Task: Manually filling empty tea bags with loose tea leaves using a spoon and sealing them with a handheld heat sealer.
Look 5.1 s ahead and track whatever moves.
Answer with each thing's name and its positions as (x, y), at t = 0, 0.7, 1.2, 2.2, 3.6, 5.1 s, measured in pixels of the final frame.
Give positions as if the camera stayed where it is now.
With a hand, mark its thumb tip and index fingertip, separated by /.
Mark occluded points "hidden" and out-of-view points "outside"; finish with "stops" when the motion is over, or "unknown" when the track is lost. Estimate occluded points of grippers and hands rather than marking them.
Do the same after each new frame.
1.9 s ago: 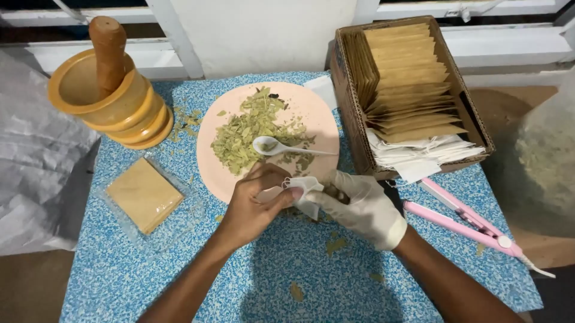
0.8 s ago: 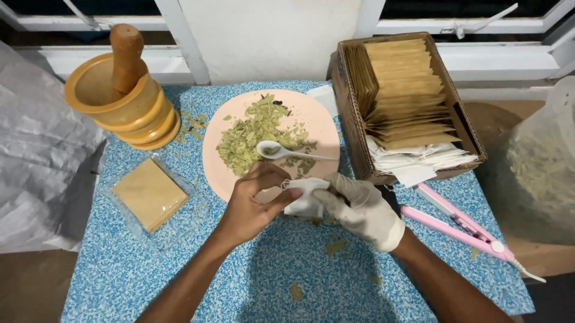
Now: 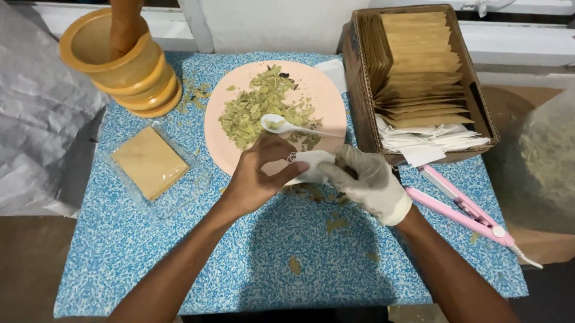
white tea bag with string: (312, 167) (312, 171) (314, 171) (319, 175) (325, 173) (320, 176)
left hand: (303, 164)/(298, 164) (304, 166)/(298, 167) (305, 168)/(297, 167) (310, 175)/(306, 151) (305, 167)/(310, 165) (309, 169)/(308, 160)

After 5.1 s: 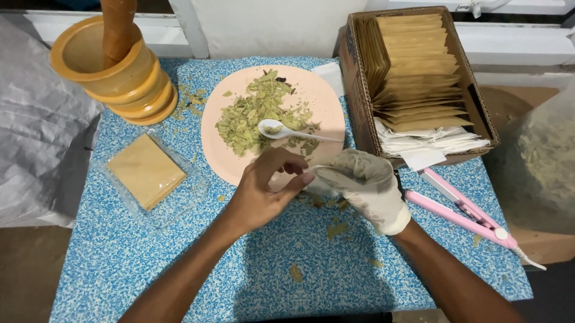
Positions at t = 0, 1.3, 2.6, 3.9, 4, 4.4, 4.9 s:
left hand: (309, 175)/(307, 166) (309, 178)/(314, 177) (315, 179)/(312, 173) (311, 180)/(312, 183) (310, 182)/(313, 184) (322, 191)/(320, 188) (316, 184)/(311, 181)
right hand: (312, 176)/(317, 172) (312, 172)/(316, 164) (311, 173)/(318, 170) (302, 173)/(307, 167) (306, 174)/(311, 165) (314, 171)/(322, 164) (309, 177)/(316, 166)

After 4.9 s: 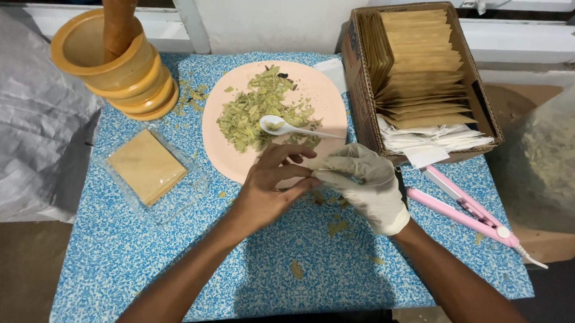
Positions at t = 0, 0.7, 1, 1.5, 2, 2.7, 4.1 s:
white tea bag with string: (319, 178) (317, 175) (316, 176) (313, 176) (309, 178) (305, 180) (301, 160)
left hand: (317, 181)/(313, 178) (314, 173)/(310, 171) (314, 176)/(314, 175) (312, 176)/(312, 174) (308, 178)/(306, 177) (303, 182)/(301, 180) (285, 160)/(280, 160)
right hand: (311, 173)/(318, 163) (311, 172)/(318, 160) (308, 174)/(313, 163) (317, 175)/(322, 164) (318, 176)/(311, 173) (320, 171)/(319, 176) (341, 208)/(349, 195)

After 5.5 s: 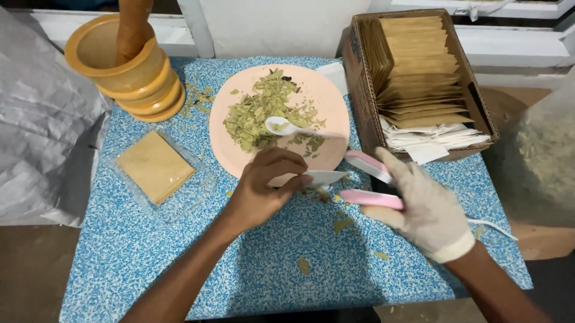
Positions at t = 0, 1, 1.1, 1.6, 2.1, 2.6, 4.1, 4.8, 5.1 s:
white tea bag with string: (322, 179) (321, 179) (322, 179) (323, 179) (323, 180) (324, 180) (315, 194) stops
pink handheld heat sealer: (392, 192) (351, 187) (351, 186) (352, 186) (352, 186) (353, 186) (354, 185) stops
left hand: (308, 181)/(307, 172) (304, 188)/(304, 183) (303, 189)/(304, 184) (304, 192)/(306, 182) (305, 191)/(305, 184) (306, 192)/(307, 185) (309, 188)/(305, 186) stops
right hand: (366, 213)/(380, 152) (320, 198)/(332, 163) (324, 201)/(334, 164) (327, 197)/(347, 171) (324, 199)/(347, 173) (322, 200)/(347, 170) (330, 193)/(344, 175) (318, 193)/(334, 178) (321, 192)/(337, 178)

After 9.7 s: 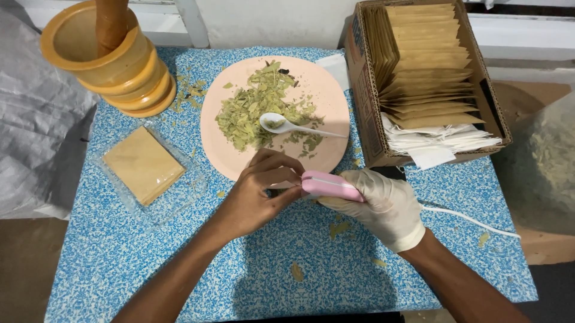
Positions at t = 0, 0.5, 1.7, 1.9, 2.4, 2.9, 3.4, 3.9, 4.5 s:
white tea bag with string: (309, 196) (309, 196) (309, 197) (309, 197) (309, 196) (309, 196) (309, 197) (312, 193) (312, 185)
pink handheld heat sealer: (350, 189) (350, 189) (350, 190) (351, 189) (350, 189) (350, 189) (350, 190) (353, 187) (379, 203)
right hand: (320, 197)/(336, 185) (321, 197)/(336, 186) (325, 200)/(339, 188) (325, 200)/(339, 187) (324, 198)/(337, 186) (325, 199)/(340, 186) (324, 199)/(338, 188) (330, 195)/(340, 186) (350, 227)/(356, 182)

